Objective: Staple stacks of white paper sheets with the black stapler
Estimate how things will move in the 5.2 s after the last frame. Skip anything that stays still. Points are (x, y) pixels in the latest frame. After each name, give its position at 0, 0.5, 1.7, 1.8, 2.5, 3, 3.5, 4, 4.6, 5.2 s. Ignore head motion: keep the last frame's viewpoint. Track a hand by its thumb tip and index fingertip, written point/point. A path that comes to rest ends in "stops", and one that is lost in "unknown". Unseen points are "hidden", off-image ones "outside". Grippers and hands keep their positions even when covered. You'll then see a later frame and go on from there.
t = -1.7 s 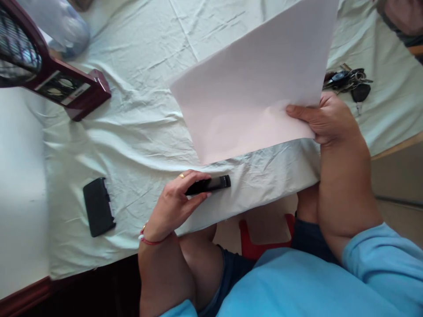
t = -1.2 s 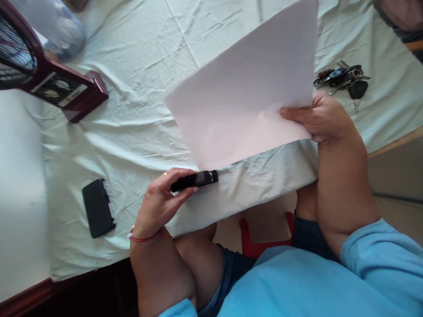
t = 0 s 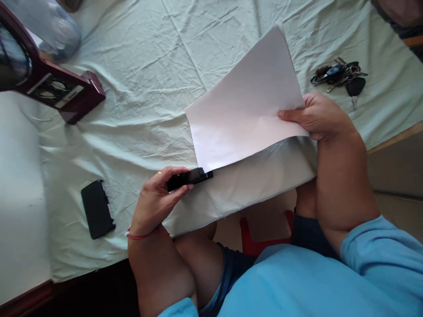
stack of white paper sheets: (246, 107) (245, 110) (257, 76) (254, 74) (240, 90) (243, 72) (244, 71) (241, 77) (243, 75) (240, 78)
black stapler: (189, 179) (184, 179) (186, 195) stops
left hand: (193, 184)/(189, 173) (192, 179)/(189, 173) (193, 154)/(189, 153) (188, 146)/(185, 149) (184, 149)/(182, 154) (178, 144)/(179, 159) (177, 143)/(182, 157) (173, 139)/(175, 156) (178, 142)/(178, 160) (165, 139)/(174, 149)
right hand: (271, 116)/(277, 111) (269, 117)/(275, 114) (275, 102)/(289, 88) (277, 100)/(292, 84) (273, 103)/(283, 91) (278, 97)/(292, 88) (278, 98)/(290, 88) (273, 100)/(284, 89) (274, 98)/(291, 93) (271, 101)/(286, 91)

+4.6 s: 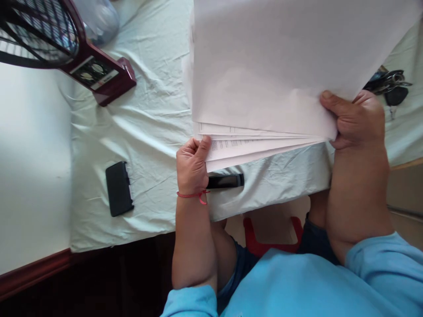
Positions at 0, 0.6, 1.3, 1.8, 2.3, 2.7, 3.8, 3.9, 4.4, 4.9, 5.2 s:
stack of white paper sheets: (288, 72) (284, 75) (276, 83) (254, 59) (261, 93) (265, 104) (272, 82) (280, 78) (275, 98) (272, 105) (273, 107)
black stapler: (223, 181) (223, 181) (223, 181) (223, 181) (223, 181) (223, 181) (223, 181) (223, 181) (220, 180) (205, 174) (200, 173)
left hand: (210, 132)/(203, 151) (199, 128)/(201, 139) (195, 128)/(196, 145) (189, 129)/(174, 132) (193, 130)/(181, 133) (212, 137)/(197, 125) (215, 138)/(212, 150) (211, 145)/(209, 153) (220, 186)/(222, 178) (207, 179)/(205, 169) (205, 177)/(202, 167)
right hand: (314, 99)/(327, 95) (310, 101)/(321, 94) (308, 107)/(314, 95) unknown

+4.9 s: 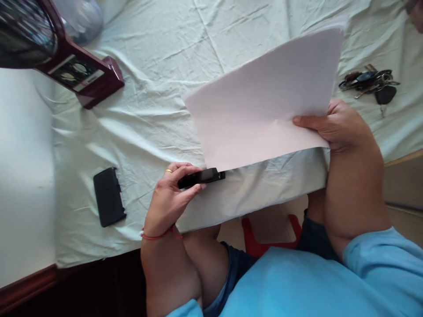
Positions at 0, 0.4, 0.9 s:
black stapler: (202, 178) (197, 176) (193, 176)

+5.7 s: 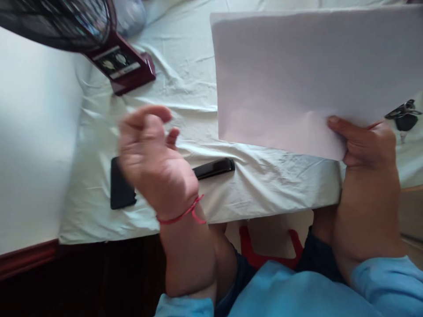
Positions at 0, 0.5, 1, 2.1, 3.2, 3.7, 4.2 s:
stack of white paper sheets: (304, 81) (297, 96) (309, 94) (318, 78) (311, 87) (297, 72) (299, 122)
left hand: (159, 116)/(164, 117) (228, 120)/(218, 134) (225, 118)/(213, 143) (219, 118)/(214, 135) (214, 119)/(214, 138) (230, 129)/(215, 139) (237, 131)/(221, 130)
right hand: (321, 124)/(344, 115) (331, 115)/(335, 111) (341, 109)/(342, 107) (345, 108)/(348, 106) (344, 112)/(346, 109) unknown

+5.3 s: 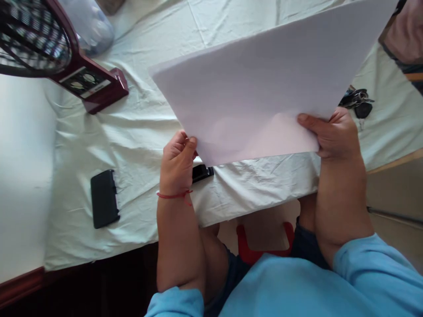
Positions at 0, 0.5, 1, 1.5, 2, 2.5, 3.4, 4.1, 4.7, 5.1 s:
stack of white paper sheets: (264, 92) (267, 88) (246, 113) (254, 125) (268, 78) (265, 102) (265, 114) (258, 117) (263, 106) (263, 94)
left hand: (201, 134)/(200, 132) (195, 130)/(197, 140) (204, 141)/(193, 143) (197, 140)/(194, 142) (197, 126)/(193, 150) (194, 139)/(193, 144) (192, 145)/(190, 154) (213, 152)/(204, 166) (203, 141)/(197, 159) (208, 144)/(195, 155)
right hand: (291, 118)/(301, 108) (291, 118)/(302, 107) (280, 134)/(295, 116) (282, 128)/(296, 122) (302, 111)/(310, 108) (288, 117)/(298, 113) (285, 127)/(295, 120) (280, 127)/(288, 122) (284, 121)/(295, 115) (291, 113)/(299, 107)

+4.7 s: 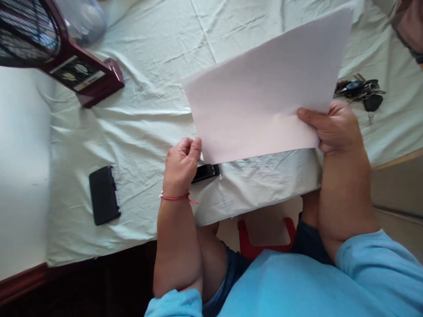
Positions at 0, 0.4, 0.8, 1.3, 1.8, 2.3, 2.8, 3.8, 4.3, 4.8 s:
stack of white paper sheets: (268, 97) (268, 84) (276, 81) (281, 73) (278, 75) (272, 76) (272, 76) (259, 71) (250, 92) (260, 103)
left hand: (204, 135)/(198, 154) (209, 138)/(196, 151) (207, 133)/(196, 147) (214, 136)/(199, 152) (199, 127)/(191, 143) (195, 129)/(189, 143) unknown
right hand: (290, 113)/(300, 108) (298, 104)/(306, 99) (304, 102)/(311, 99) (308, 101)/(318, 97) (305, 103)/(316, 97) (306, 104)/(313, 98) (304, 104)/(312, 97) (302, 108)/(319, 91) (284, 129)/(299, 109) (283, 128)/(299, 108)

